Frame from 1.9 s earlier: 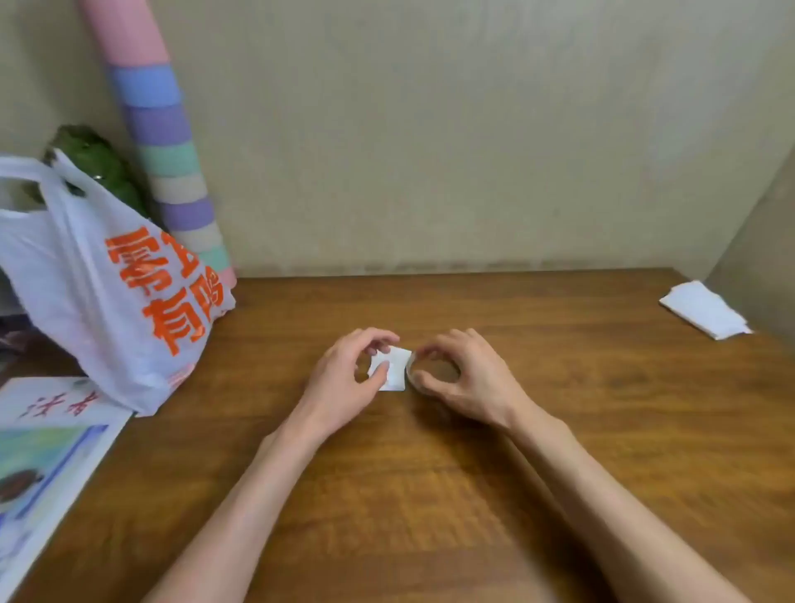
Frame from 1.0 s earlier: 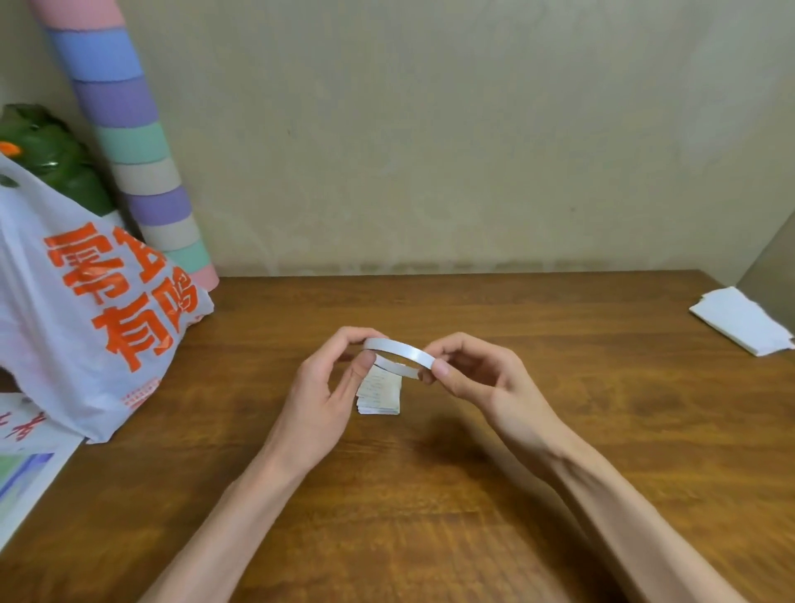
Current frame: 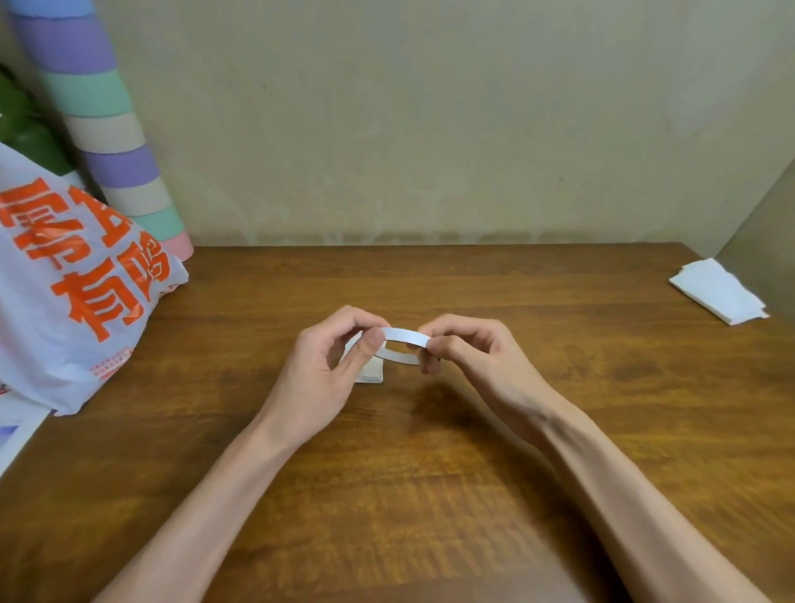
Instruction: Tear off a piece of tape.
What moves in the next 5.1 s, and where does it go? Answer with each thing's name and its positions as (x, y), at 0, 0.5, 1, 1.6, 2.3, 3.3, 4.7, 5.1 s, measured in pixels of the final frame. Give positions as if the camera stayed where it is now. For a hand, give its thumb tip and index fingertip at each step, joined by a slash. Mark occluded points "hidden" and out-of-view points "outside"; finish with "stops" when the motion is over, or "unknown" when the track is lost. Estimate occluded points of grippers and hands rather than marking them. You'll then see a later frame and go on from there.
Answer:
white tape roll: (400, 344) (407, 342) (397, 341) (396, 342) (400, 354) (390, 343) (392, 333) (378, 331)
left hand: (384, 331)/(396, 336) (383, 332)/(398, 328) (388, 337)/(403, 328) (381, 339)/(390, 348) (392, 350)/(401, 353) (383, 340)/(391, 346) (399, 350)/(408, 309) (397, 354)/(404, 371)
right hand: (429, 342)/(418, 354) (432, 337)/(427, 350) (424, 343)/(419, 352) (426, 343)/(432, 355) (411, 359)/(413, 361) (428, 349)/(416, 343) (406, 341)/(408, 315) (403, 347)/(407, 320)

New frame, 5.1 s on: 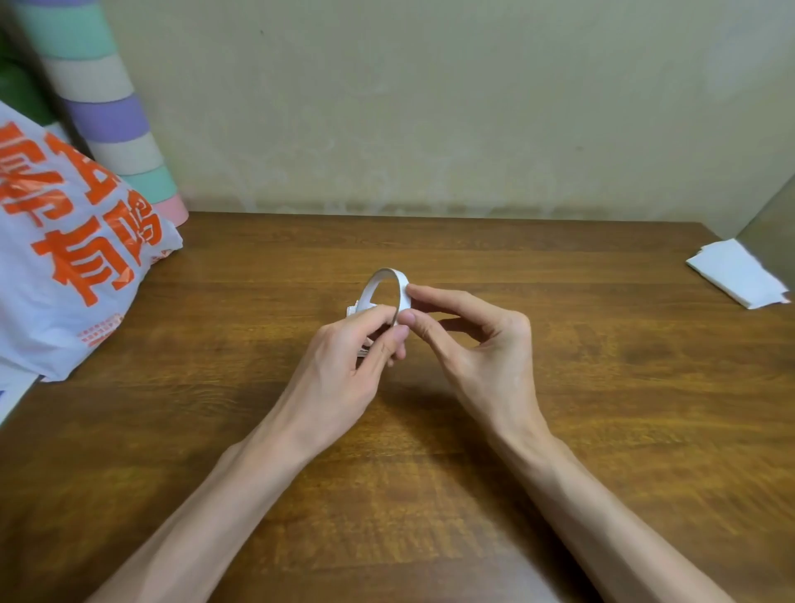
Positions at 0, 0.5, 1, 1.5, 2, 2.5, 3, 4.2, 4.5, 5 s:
left hand: (402, 327)/(409, 345) (392, 321)/(400, 343) (388, 318)/(386, 345) (389, 320)/(389, 343) (389, 317)/(390, 342) (389, 319)/(391, 341) (389, 318)/(391, 342) (386, 317)/(393, 331) (388, 325)/(389, 340) (390, 322)/(390, 343)
right hand: (409, 320)/(414, 291) (405, 319)/(412, 302) (403, 318)/(412, 300) (405, 320)/(411, 308) (404, 318)/(415, 296) (403, 320)/(414, 315) (404, 320)/(408, 314) (411, 312)/(413, 300) (417, 315)/(415, 312) (421, 323)/(428, 325)

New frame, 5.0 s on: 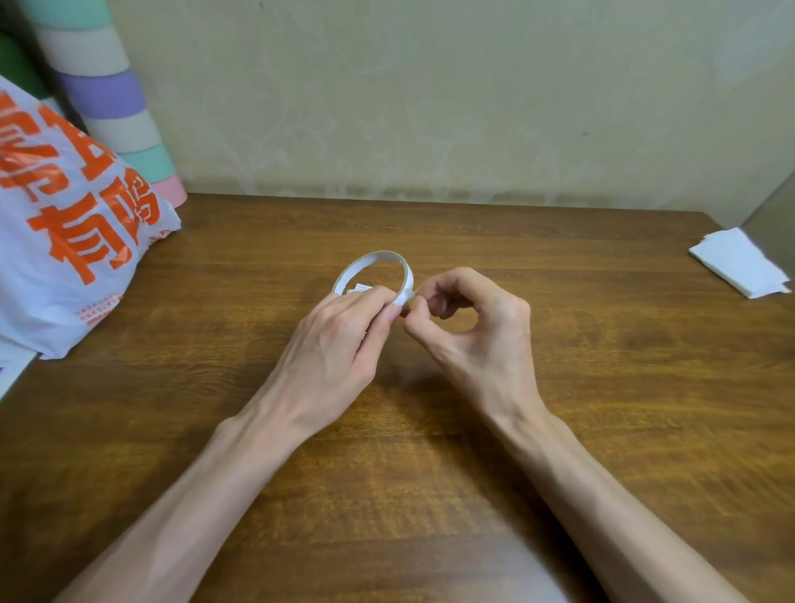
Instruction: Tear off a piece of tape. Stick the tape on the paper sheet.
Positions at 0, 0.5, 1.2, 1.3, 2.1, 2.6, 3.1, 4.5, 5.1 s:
white tape roll: (374, 285) (362, 279) (356, 284) (357, 283) (365, 277) (384, 287) (324, 284) (327, 289) (342, 295)
small piece of white tape: hidden hidden hidden hidden hidden (406, 260) (418, 262) (400, 282) (410, 281)
left hand: (390, 304)/(389, 325) (383, 298)/(385, 318) (379, 296)/(381, 319) (380, 296)/(381, 320) (382, 286)/(368, 324) (398, 300)/(405, 329) (391, 280)/(398, 281) (387, 290)/(397, 285) (387, 301)/(409, 277)
right hand: (421, 305)/(428, 307) (404, 303)/(406, 291) (401, 304)/(415, 267) (396, 308)/(402, 271) (404, 291)/(406, 300) (411, 276)/(412, 265) (431, 269)/(418, 272) (413, 295)/(416, 294) (420, 297)/(416, 286)

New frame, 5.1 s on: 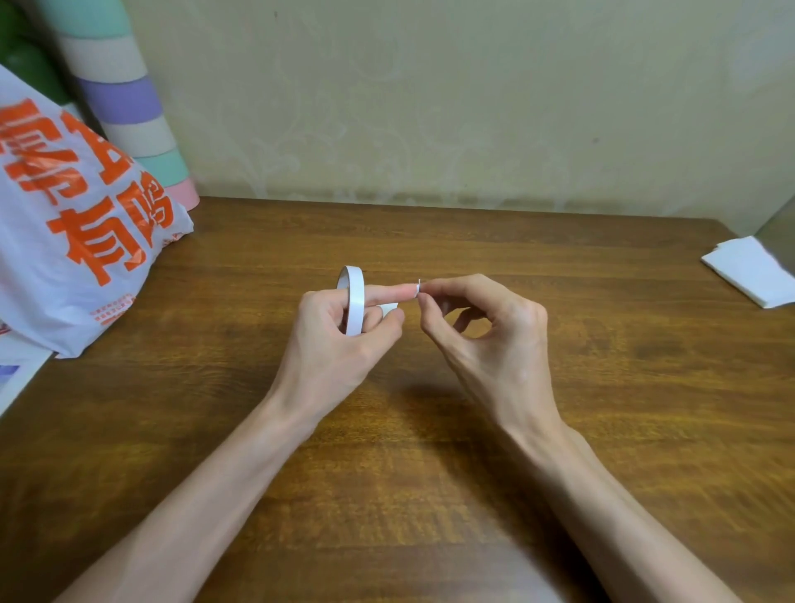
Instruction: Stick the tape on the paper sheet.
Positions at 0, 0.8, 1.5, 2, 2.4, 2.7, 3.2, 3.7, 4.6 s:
white tape roll: (352, 300) (353, 304) (349, 299) (352, 300) (358, 304) (354, 301) (333, 298) (345, 301) (348, 305)
left hand: (396, 306)/(418, 283) (403, 313)/(436, 322) (400, 304)/(420, 281) (401, 305)/(422, 281) (404, 310)/(424, 286) (403, 307)/(423, 286) (403, 292)/(403, 290) (397, 306)/(414, 292) (397, 318)/(414, 300)
right hand: (429, 303)/(425, 292) (432, 292)/(429, 292) (425, 301)/(424, 293) (427, 302)/(425, 294) (433, 301)/(434, 301) (430, 306)/(432, 310) (425, 297)/(427, 299) (422, 301)/(424, 301) (435, 292)/(427, 295)

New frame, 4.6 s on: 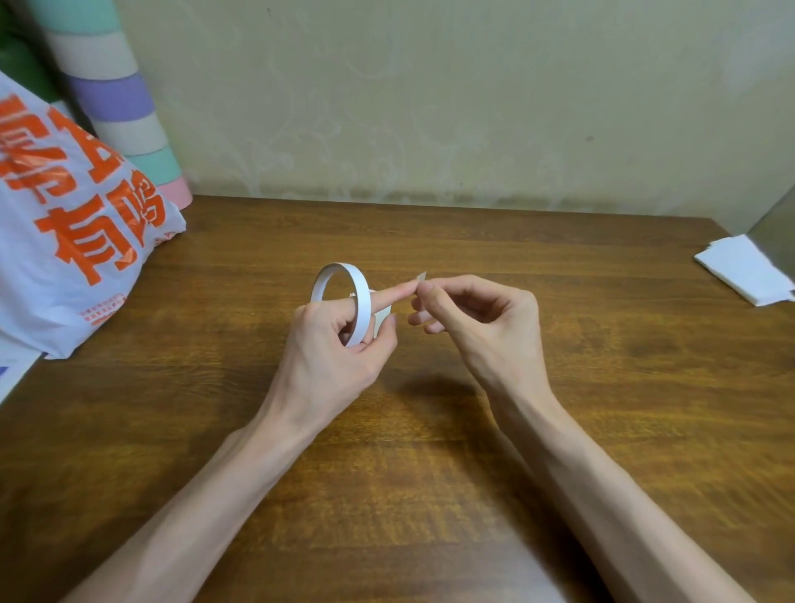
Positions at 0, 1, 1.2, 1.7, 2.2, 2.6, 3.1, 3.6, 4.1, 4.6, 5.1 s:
small piece of white tape: (421, 279) (420, 278) (419, 277) (421, 278) (428, 280) (423, 284) (402, 294) (399, 297) (412, 292) (413, 287) (419, 288)
left hand: (391, 317)/(408, 299) (387, 320)/(374, 328) (389, 320)/(373, 349) (389, 322)/(414, 324) (396, 324)/(407, 330) (405, 304)/(420, 289) (396, 294)/(399, 299) (385, 314)/(399, 305) (385, 318)/(415, 306) (388, 314)/(419, 279) (385, 324)/(406, 312)
right hand: (429, 291)/(421, 294) (425, 295)/(421, 293) (425, 293)/(421, 290) (428, 294)/(424, 295) (434, 298)/(432, 301) (425, 294)/(423, 300) (408, 306)/(414, 310) (408, 306)/(418, 306) (416, 304)/(419, 295) (420, 299)/(419, 291) (424, 307)/(422, 305)

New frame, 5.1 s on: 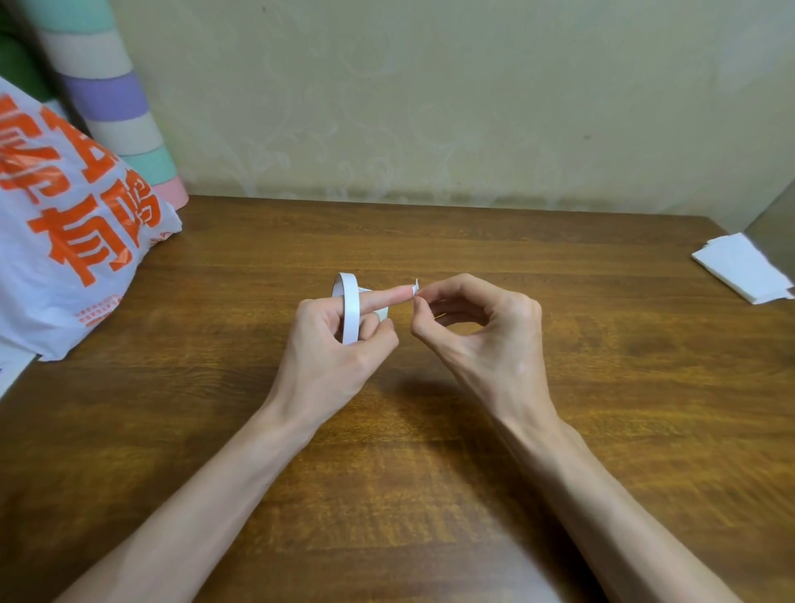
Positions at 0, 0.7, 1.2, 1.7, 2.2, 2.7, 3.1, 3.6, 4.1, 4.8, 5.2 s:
white tape roll: (347, 307) (337, 303) (332, 301) (337, 303) (345, 306) (344, 306) (344, 306) (345, 307) (345, 306) (354, 310) (346, 306)
small piece of white tape: (416, 287) (410, 298) (400, 295) (406, 294) (410, 292) (410, 293) (408, 295) (410, 293) (412, 291) (417, 292) (419, 293)
left hand: (382, 324)/(403, 311) (403, 308)/(405, 302) (390, 302)/(397, 302) (382, 309)/(403, 305) (383, 318)/(411, 305) (382, 317)/(411, 297) (382, 319)/(411, 298) (382, 318)/(411, 296) (376, 323)/(390, 322) (390, 323)/(415, 312) (388, 316)/(419, 298)
right hand: (421, 306)/(419, 305) (417, 314)/(418, 321) (415, 305)/(414, 313) (411, 308)/(418, 305) (416, 303)/(418, 295) (418, 307)/(418, 300) (420, 307)/(418, 301) (418, 308)/(416, 300) (419, 305)/(421, 302) (424, 306)/(427, 309) (420, 313)/(425, 315)

